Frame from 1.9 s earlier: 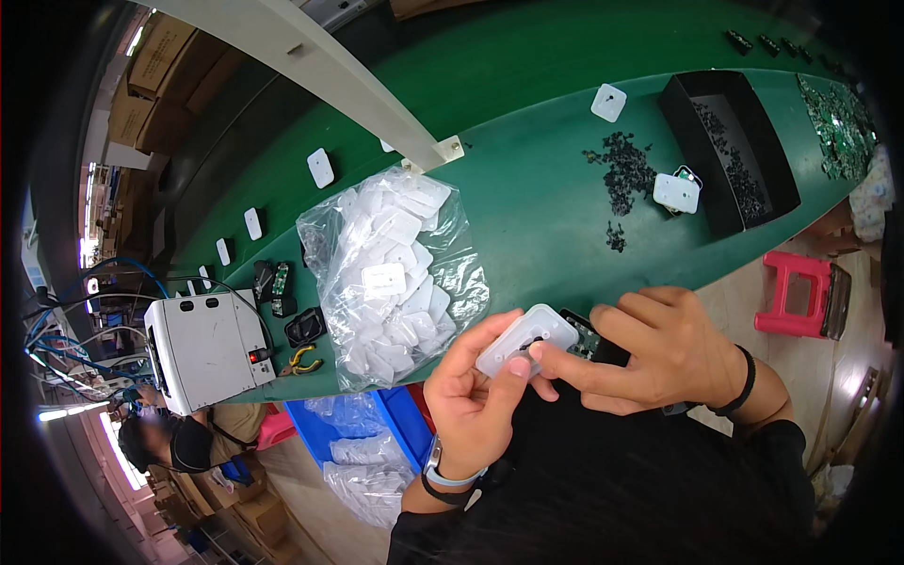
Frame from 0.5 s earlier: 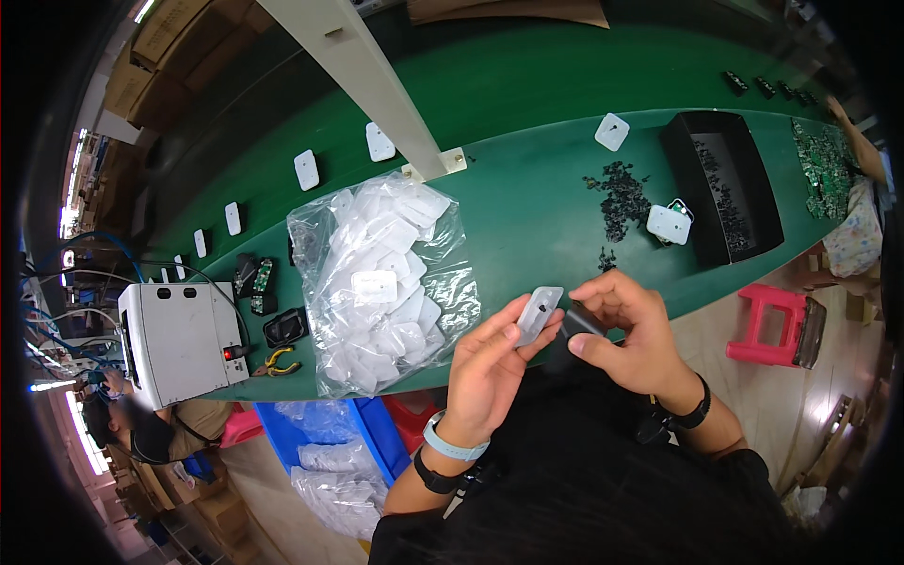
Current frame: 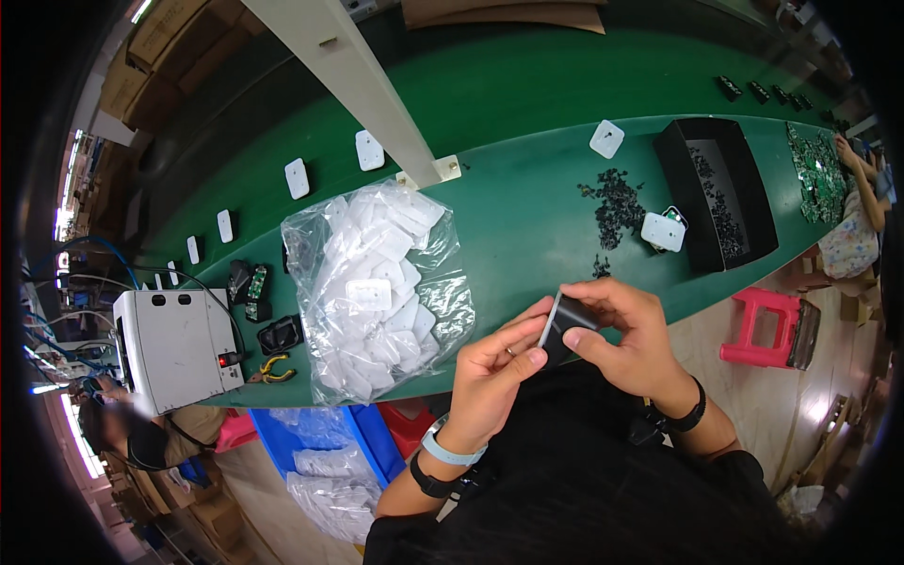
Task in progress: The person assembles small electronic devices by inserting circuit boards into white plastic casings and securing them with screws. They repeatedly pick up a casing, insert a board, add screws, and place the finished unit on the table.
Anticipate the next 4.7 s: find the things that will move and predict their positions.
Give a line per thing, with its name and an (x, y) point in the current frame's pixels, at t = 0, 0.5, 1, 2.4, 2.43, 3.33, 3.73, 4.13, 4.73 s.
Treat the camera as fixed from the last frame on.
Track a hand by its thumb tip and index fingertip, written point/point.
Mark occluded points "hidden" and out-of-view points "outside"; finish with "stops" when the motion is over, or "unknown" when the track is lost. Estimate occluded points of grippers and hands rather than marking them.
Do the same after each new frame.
white plastic cover: (551, 318) (546, 319) (530, 280) (460, 124) stops
black casing with circuit board: (571, 329) (545, 309) (523, 275) hidden hidden hidden hidden hidden hidden
white plastic cover: hidden hidden hidden hidden hidden (457, 323) (452, 317) (472, 316) (518, 327)
left hand: (540, 356)/(546, 316) (529, 340)/(524, 311) (529, 291)/(504, 265) (413, 312)/(401, 294) (411, 313)/(398, 295) (429, 350)/(440, 301) (435, 350)/(438, 291) (455, 350)/(452, 290) (506, 371)/(483, 272)
right hand: (570, 336)/(564, 290) (547, 317)/(549, 289) (511, 278)/(512, 242) (607, 324)/(610, 316) (611, 327)/(613, 320) (604, 272)/(608, 269) (618, 271)/(616, 265) (608, 266)/(610, 263) (554, 331)/(564, 316)

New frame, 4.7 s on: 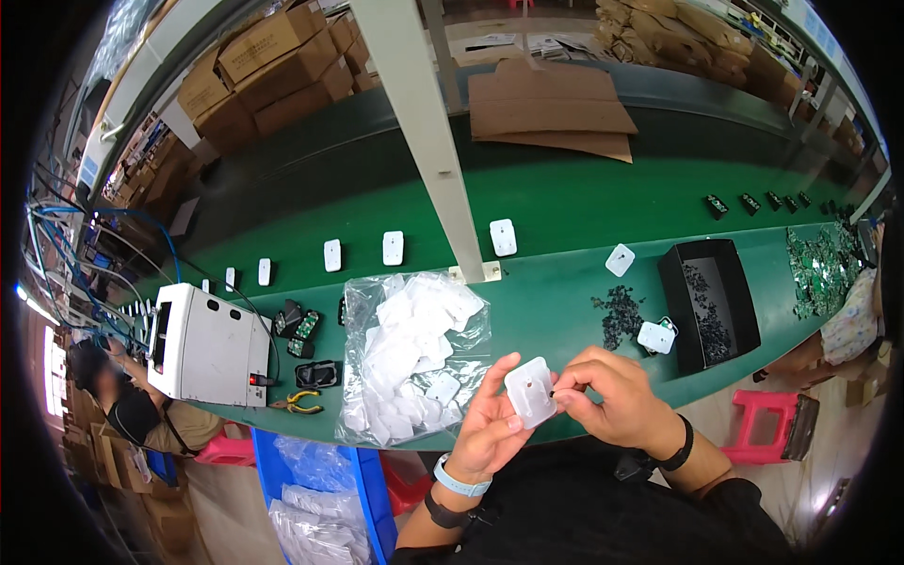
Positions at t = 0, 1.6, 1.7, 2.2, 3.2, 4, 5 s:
white plastic cover: (531, 391) (536, 395) (535, 395) (540, 398) (544, 403) (484, 404) (518, 379)
black casing with circuit board: (715, 206) (715, 206) (715, 206) (715, 206) (715, 206) (715, 206) (658, 296)
left hand: (518, 421)/(511, 350) (531, 431)/(530, 371) (530, 431)/(530, 371) (519, 418)/(533, 369) (539, 411)/(532, 379) (478, 405)/(486, 395) (494, 379)/(513, 365)
right hand: (557, 395)/(565, 383) (546, 397)/(555, 386) (546, 397)/(554, 386) (545, 388)/(544, 359) (552, 401)/(559, 374) (657, 220)/(664, 223) (664, 312)/(661, 272)

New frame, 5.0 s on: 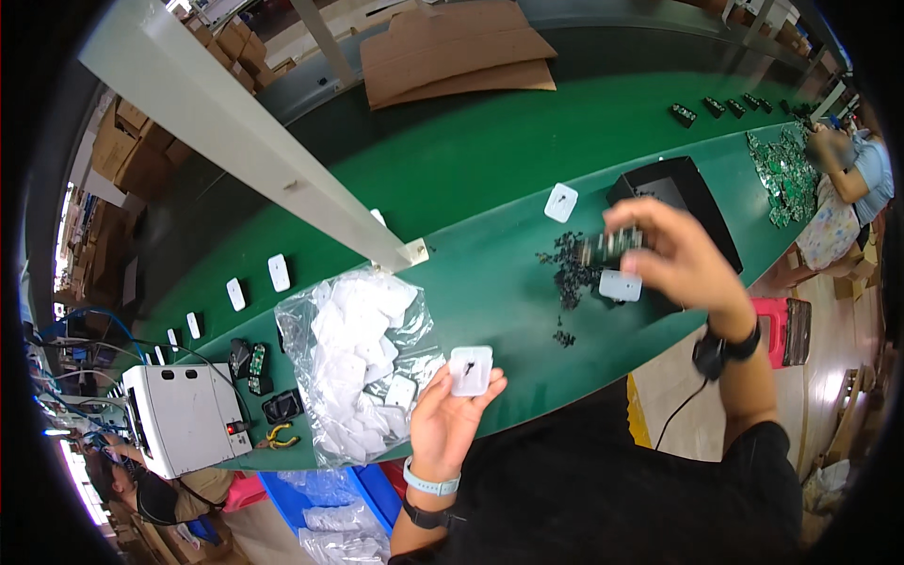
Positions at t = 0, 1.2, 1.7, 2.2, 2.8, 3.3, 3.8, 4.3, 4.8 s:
white plastic cover: (470, 370) (509, 411) (514, 408) (520, 403) (529, 406) (529, 404) (530, 414) (534, 414) (521, 389)
black casing with circuit board: (612, 247) (529, 417) (533, 413) (543, 406) (566, 409) (570, 407) (574, 415) (577, 415) (527, 386)
left hand: (444, 378)/(462, 355) (504, 427)/(510, 402) (511, 431)/(511, 405) (514, 429)/(515, 397) (526, 435)/(526, 402) (532, 435)/(528, 405) (536, 441)/(530, 413) (540, 439)/(533, 412) (530, 402)/(503, 380)
right hand: (622, 267)/(610, 218) (527, 418)/(530, 386) (527, 418)/(530, 386) (535, 420)/(536, 385) (551, 426)/(550, 391) (548, 431)/(547, 392) (548, 440)/(555, 403) (549, 437)/(556, 399) (521, 400)/(524, 359)

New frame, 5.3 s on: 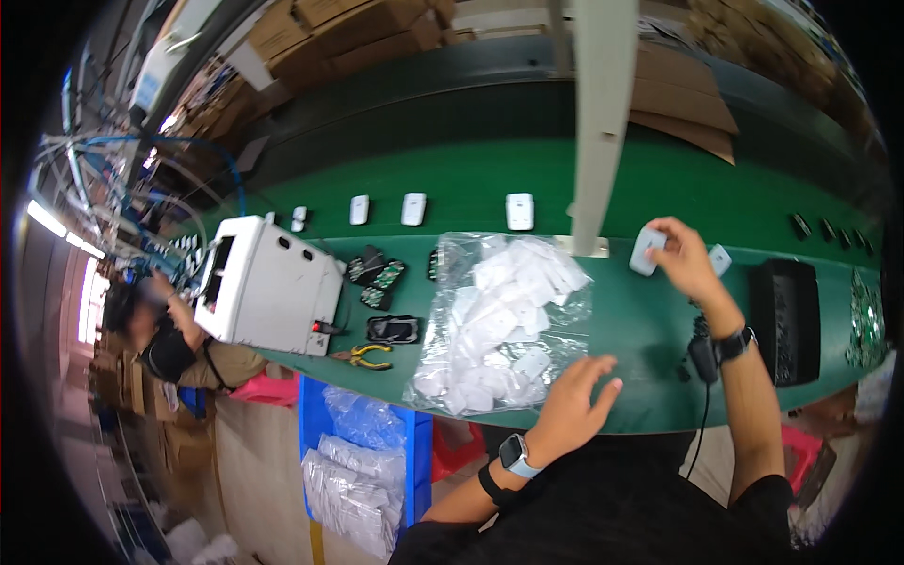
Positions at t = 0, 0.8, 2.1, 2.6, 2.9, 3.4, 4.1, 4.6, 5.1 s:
white plastic cover: (647, 250) (633, 216) stops
white plastic cover: hidden hidden (636, 398) (641, 398) (636, 392) (625, 395) (658, 394) (651, 390) (671, 397)
black casing with circuit board: (434, 264) (434, 264) (434, 264) (434, 264) (434, 264) (434, 264) (436, 267) (515, 351) (660, 399)
left hand: (614, 384)/(613, 362) (546, 378)/(548, 364) (631, 440)/(613, 393) (631, 428)/(630, 398) (625, 407)/(611, 378) (615, 393)/(607, 371) (446, 278)/(434, 254) (485, 376)/(445, 316) (628, 425)/(638, 373)
right hand: (651, 254)/(648, 230) (704, 346)/(706, 345) (659, 406)/(672, 400) (659, 404)/(671, 398) (648, 399)/(657, 377) (618, 425)/(626, 366) (666, 414)/(657, 352) (652, 414)/(647, 353) (658, 429)/(675, 373)

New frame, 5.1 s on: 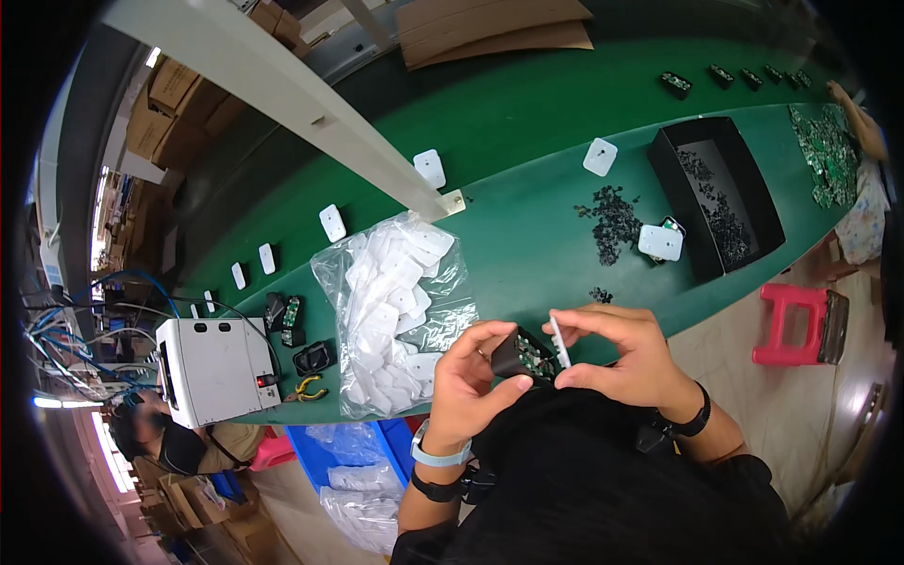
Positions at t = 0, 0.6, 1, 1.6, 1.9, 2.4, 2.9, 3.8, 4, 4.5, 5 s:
white plastic cover: (559, 342) (553, 364) (561, 369) (562, 371) (546, 353) (542, 355) (551, 363) (572, 390) (571, 390) (575, 390) (557, 381)
black casing with circuit board: (524, 357) (531, 370) (541, 374) (543, 378) (534, 368) (530, 370) (532, 374) (555, 398) (557, 396) (568, 391) (555, 388)
left hand: (528, 384)/(515, 326) (545, 398)/(528, 343) (552, 401)/(538, 349) (554, 395)/(542, 352) (540, 375)/(531, 336) (542, 379)/(526, 335) (558, 390)/(526, 342) (561, 406)/(544, 381) (561, 406)/(544, 384) (562, 413)/(540, 381) (558, 399)/(541, 358)
right hand: (559, 382)/(551, 315) (554, 404)/(543, 339) (560, 413)/(551, 345) (560, 410)/(555, 352) (551, 401)/(560, 363) (554, 385)/(557, 367) (561, 395)/(567, 379) (573, 417)/(574, 380) (573, 417)/(572, 382) (573, 417)/(575, 377) (561, 403)/(561, 370)

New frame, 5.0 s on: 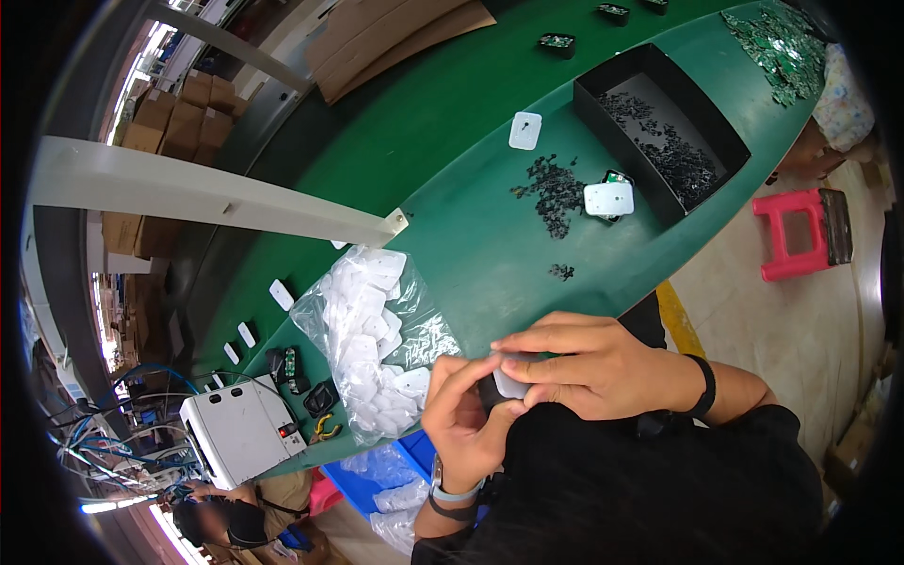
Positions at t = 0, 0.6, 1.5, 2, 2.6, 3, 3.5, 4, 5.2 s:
white plastic cover: (510, 380) (504, 361) (506, 397) (504, 416) (493, 351) (470, 336) (415, 138) (392, 157) (392, 157)
black casing with circuit board: (494, 393) (504, 385) (506, 421) (504, 422) (487, 368) (467, 349) (422, 142) hidden hidden
left hand: (525, 393)/(495, 359) (497, 396)/(472, 336) (514, 456)/(472, 381) (499, 432)/(475, 416) (490, 377)/(470, 330) (473, 362)/(454, 322) (428, 328)/(393, 306) (396, 306)/(373, 288) (468, 347)/(434, 333)
right hand: (527, 398)/(512, 369) (524, 408)/(515, 356) (533, 442)/(514, 394) (537, 429)/(521, 419) (518, 365)/(501, 349) (498, 351)/(485, 332) (424, 154)/(428, 136) (455, 178)/(453, 159) (583, 275)/(584, 271)

